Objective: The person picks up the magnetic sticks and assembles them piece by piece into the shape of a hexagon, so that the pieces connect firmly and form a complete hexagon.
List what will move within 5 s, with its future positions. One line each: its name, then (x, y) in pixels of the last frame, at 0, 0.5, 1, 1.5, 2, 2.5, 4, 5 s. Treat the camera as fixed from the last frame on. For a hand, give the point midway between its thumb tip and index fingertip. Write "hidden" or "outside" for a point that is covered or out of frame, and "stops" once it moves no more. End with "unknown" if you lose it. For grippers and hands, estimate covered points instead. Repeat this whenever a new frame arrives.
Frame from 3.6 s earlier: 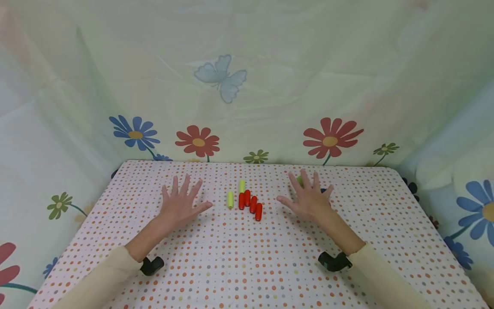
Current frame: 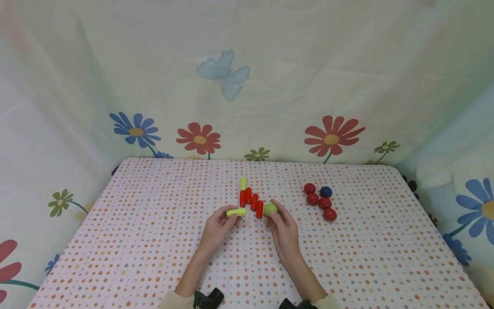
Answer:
lime green magnetic stick: (236, 212) (240, 216) (241, 216) (242, 217) (240, 217) (233, 219) (228, 225) (230, 227)
green magnetic ball: (270, 209) (263, 214) (259, 216) (258, 216) (257, 217) (249, 219) (237, 217) (239, 220)
right hand: (282, 205) (274, 209) (269, 212) (269, 212) (268, 212) (266, 217) (267, 219) (271, 215)

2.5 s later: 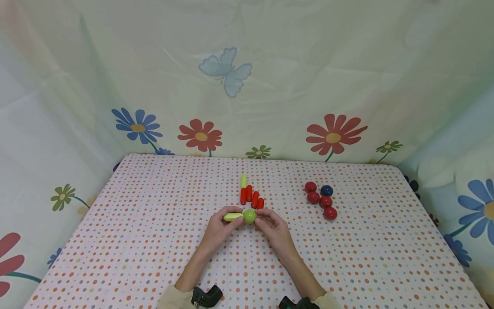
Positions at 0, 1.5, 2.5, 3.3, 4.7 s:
green magnetic ball: (249, 216) (238, 215) stops
red magnetic stick: (260, 204) (260, 204) (262, 213) (258, 216) (252, 216)

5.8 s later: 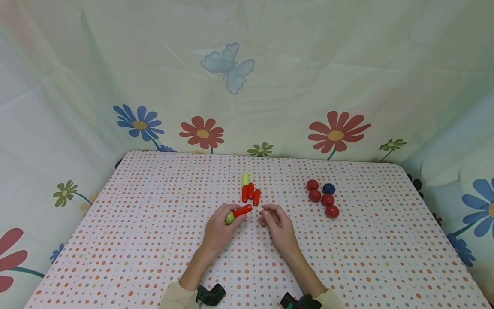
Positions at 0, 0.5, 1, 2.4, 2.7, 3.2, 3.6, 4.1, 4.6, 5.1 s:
red magnetic ball: (327, 200) (327, 200) (327, 200) (327, 200) (328, 200) (328, 200) (339, 194) (333, 192) (287, 199) (261, 211)
right hand: (274, 208) (274, 209) (271, 209) (343, 193) (341, 196) (339, 198) (349, 193) (344, 192) (300, 199) (272, 210)

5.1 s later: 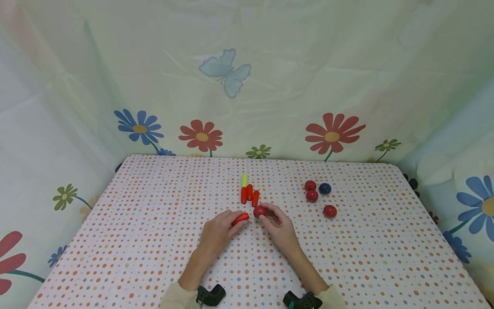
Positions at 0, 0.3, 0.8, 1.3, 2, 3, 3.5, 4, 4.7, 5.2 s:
red magnetic stick: (255, 198) (255, 198) (255, 198) (255, 198) (255, 198) (255, 198) (256, 198) (261, 204) (254, 209) (252, 212)
red magnetic ball: (259, 212) (257, 212) (256, 214) (255, 212) (242, 213) (236, 216) (237, 215) (237, 215) (236, 213) (235, 211)
left hand: (257, 219) (257, 220) (257, 220) (257, 217) (247, 212) (250, 215) (249, 214) stops

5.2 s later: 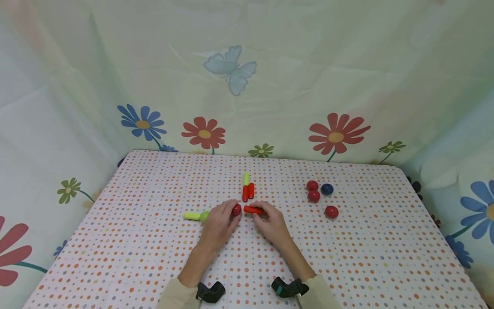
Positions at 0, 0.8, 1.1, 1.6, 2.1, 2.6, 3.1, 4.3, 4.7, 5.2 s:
lime green magnetic stick: (192, 215) (192, 216) (192, 216) (187, 218) (179, 221) (175, 224) stops
green magnetic ball: (205, 217) (204, 217) (205, 217) (200, 219) (193, 221) (191, 222) stops
red magnetic stick: (253, 210) (252, 212) (251, 211) (244, 210) (238, 209) stops
red magnetic ball: (236, 209) (236, 209) (236, 210) (227, 207) (224, 207) (221, 207) hidden hidden hidden hidden
right hand: (262, 211) (261, 212) (261, 212) (263, 206) (265, 204) (265, 205) (265, 205) (300, 194) (304, 193) (318, 191)

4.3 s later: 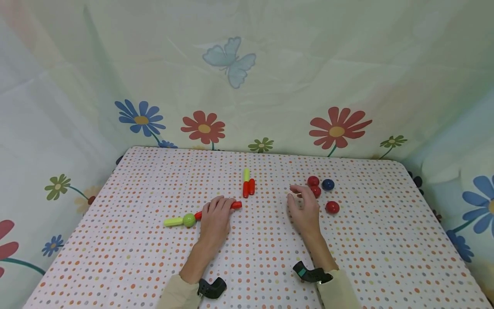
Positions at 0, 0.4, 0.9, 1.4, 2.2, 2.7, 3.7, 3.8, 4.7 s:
red magnetic ball: (316, 191) (314, 191) (312, 191) (312, 192) (309, 196) (304, 199) (300, 200) (299, 200) (264, 208)
red magnetic ball: (332, 207) (332, 207) (335, 208) (340, 209) (362, 207) stops
right hand: (301, 190) (305, 190) (319, 187) (319, 189) (316, 193) (309, 196) (305, 197) (304, 197) (270, 205)

